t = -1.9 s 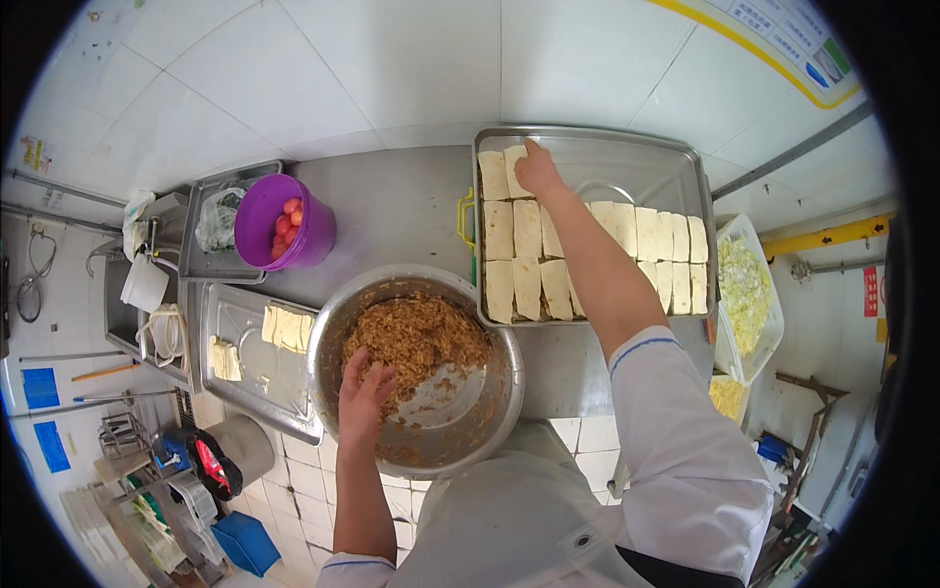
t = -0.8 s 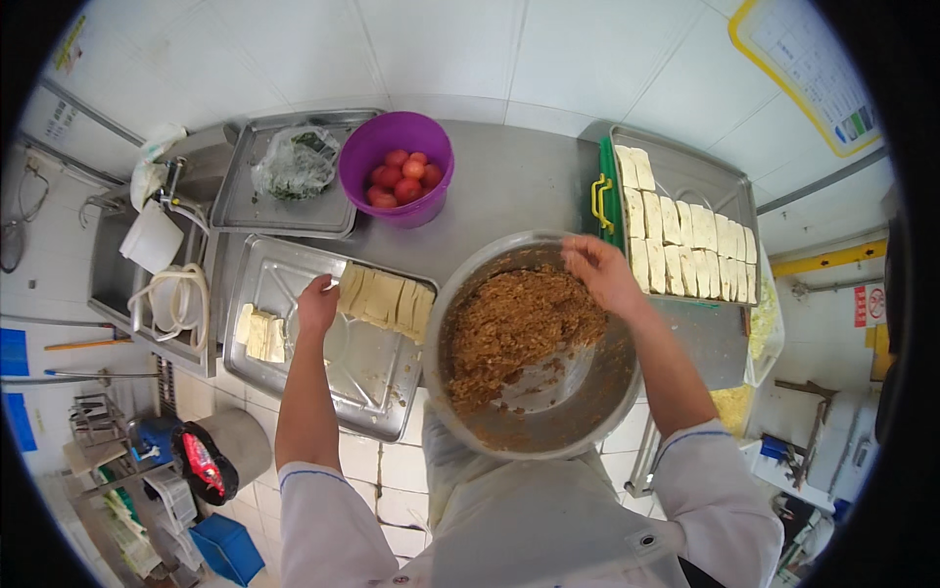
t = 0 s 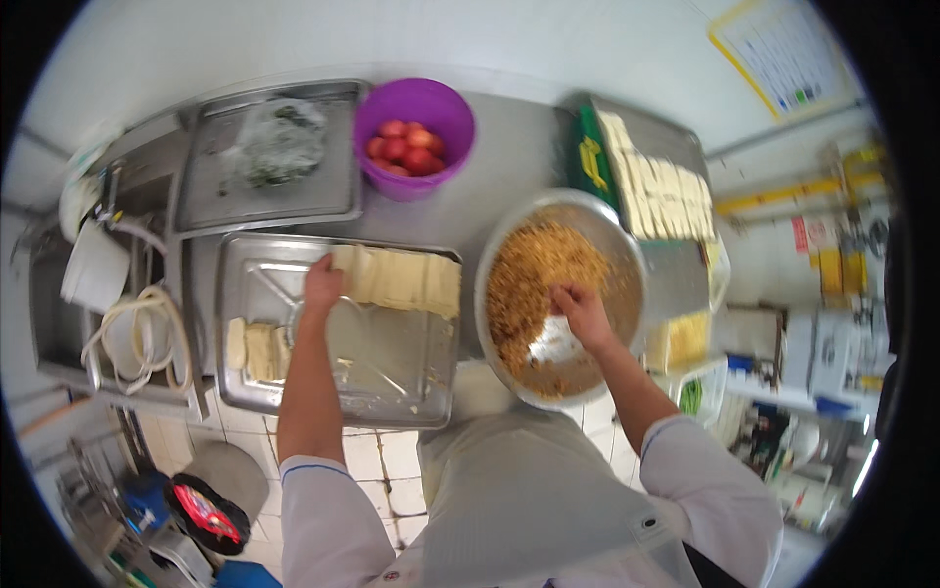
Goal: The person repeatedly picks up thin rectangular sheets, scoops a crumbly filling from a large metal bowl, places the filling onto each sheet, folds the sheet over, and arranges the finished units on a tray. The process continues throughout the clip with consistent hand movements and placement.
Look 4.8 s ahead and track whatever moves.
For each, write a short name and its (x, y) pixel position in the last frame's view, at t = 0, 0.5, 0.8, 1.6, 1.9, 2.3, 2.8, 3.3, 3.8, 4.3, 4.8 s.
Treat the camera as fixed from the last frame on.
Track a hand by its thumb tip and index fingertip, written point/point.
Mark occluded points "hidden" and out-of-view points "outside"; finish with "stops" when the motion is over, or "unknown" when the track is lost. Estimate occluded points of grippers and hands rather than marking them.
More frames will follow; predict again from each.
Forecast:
rectangular tofu slice: (344, 270) (326, 271) (314, 288) (638, 345) (649, 351) (655, 358) (668, 364) (672, 357) (680, 353) (620, 371) (591, 369)
portion of brown crumbly filling: hidden hidden (514, 353) (601, 320) (618, 330) (626, 339) (635, 337) (623, 325) (628, 321) (546, 337) (521, 339)
left hand: (336, 275)/(337, 256) (310, 268)/(307, 259) (292, 291)/(291, 268) (599, 329)/(592, 298) (610, 328)/(604, 302) (613, 330)/(610, 310) (609, 318)/(619, 309) (604, 316)/(614, 302) (604, 326)/(622, 305) (512, 359)/(528, 316) (490, 357)/(503, 314)
right hand: (556, 290)/(548, 294) (535, 338)/(531, 328) (512, 360)/(515, 353) (609, 326)/(601, 308) (627, 332)/(623, 318) (634, 328)/(631, 320) (633, 360)/(637, 333) (626, 378)/(635, 346) (622, 347)/(635, 301) (506, 359)/(505, 354) (511, 379)/(506, 375)

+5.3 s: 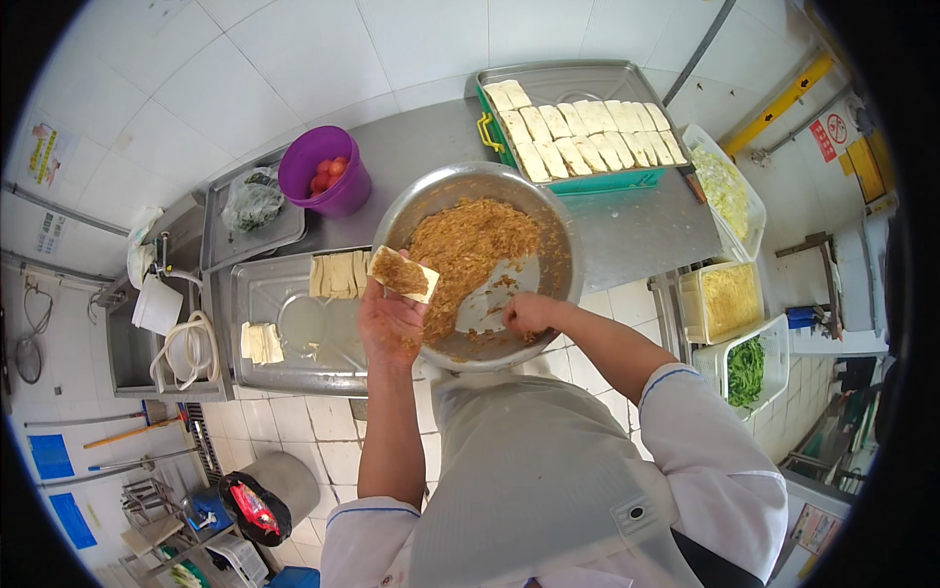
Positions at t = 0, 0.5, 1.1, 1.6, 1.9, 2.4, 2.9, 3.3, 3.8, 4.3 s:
rectangular tofu slice: (402, 275) (442, 264) (452, 256) (463, 264) (478, 272) (428, 294) (312, 339) (272, 345) (267, 339) (273, 333)
portion of brown crumbly filling: (399, 273) (443, 263) (452, 255) (462, 263) (481, 276) (430, 294) (312, 339) (272, 345) (268, 338) (274, 333)
left hand: (369, 277)/(391, 255) (427, 265)/(430, 244) (450, 262)/(438, 232) (470, 265)/(458, 239) (467, 267)/(466, 249) (398, 285)/(423, 265) (290, 342)/(308, 323) (256, 346)/(272, 330) (254, 339)/(269, 324) (260, 331)/(274, 318)
right hand: (515, 328)/(512, 329) (474, 267)/(462, 251) (486, 274)/(480, 252) (487, 274)/(487, 259) (485, 261)/(488, 248) (493, 236)/(487, 237) (349, 279)/(353, 266) (339, 262)/(354, 246) (342, 261)/(354, 247) (326, 273)/(330, 265)

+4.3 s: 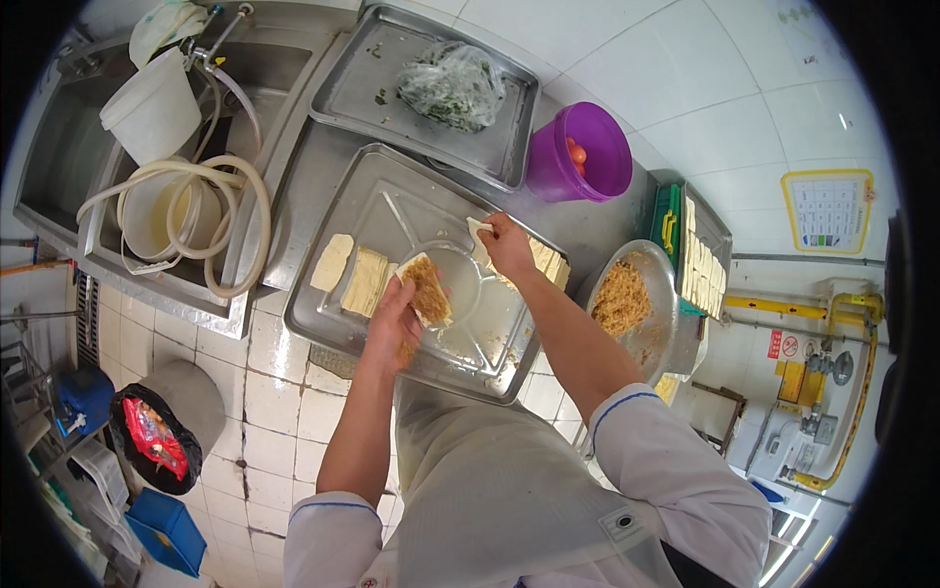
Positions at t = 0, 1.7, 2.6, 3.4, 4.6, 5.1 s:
rectangular tofu slice: (425, 290) (677, 259) hidden hidden hidden hidden
rectangular tofu slice: (480, 238) (686, 263) (673, 213) (697, 221) stops
rectangular tofu slice: hidden (599, 255) (599, 255) (476, 243) (432, 229) (593, 286)
portion of brown crumbly filling: hidden hidden hidden hidden (567, 352) (615, 341)
left hand: (406, 279)/(424, 266) (703, 283)/(694, 249) (646, 283)/(628, 264) (472, 240)/(458, 224) (413, 221)/(418, 207) (574, 271)/(576, 254)
right hand: (479, 234)/(484, 226) (689, 255)/(680, 247) (677, 214)/(673, 208) (636, 305)/(631, 299) (569, 353)/(566, 348) (619, 341)/(609, 333)

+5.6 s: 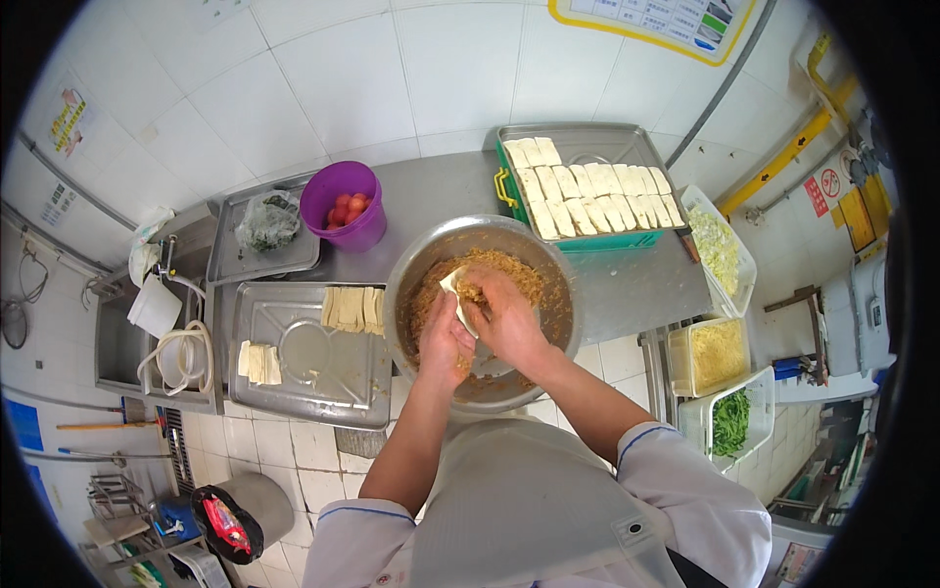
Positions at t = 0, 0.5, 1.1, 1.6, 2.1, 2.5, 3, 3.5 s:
rectangular tofu slice: (460, 300) (475, 298) (481, 308) (397, 323) (386, 342) (391, 339) (375, 351) (410, 351)
portion of brown crumbly filling: (468, 291) (477, 295) (483, 310) (398, 323) (387, 342) (392, 340) (376, 351) (411, 351)
left hand: (446, 297)/(460, 278) (460, 286)/(480, 282) (463, 294)/(479, 283) (384, 324)/(383, 303) (370, 337)/(370, 319) (377, 332)/(378, 316) (360, 344)/(365, 330) (389, 336)/(407, 329)
right hand: (471, 302)/(470, 273) (499, 349)/(492, 313) (491, 333)/(486, 291) (456, 371)/(460, 368) (433, 378)/(435, 372) (459, 364)/(457, 364) (459, 367)/(460, 365) (459, 348)/(455, 347)

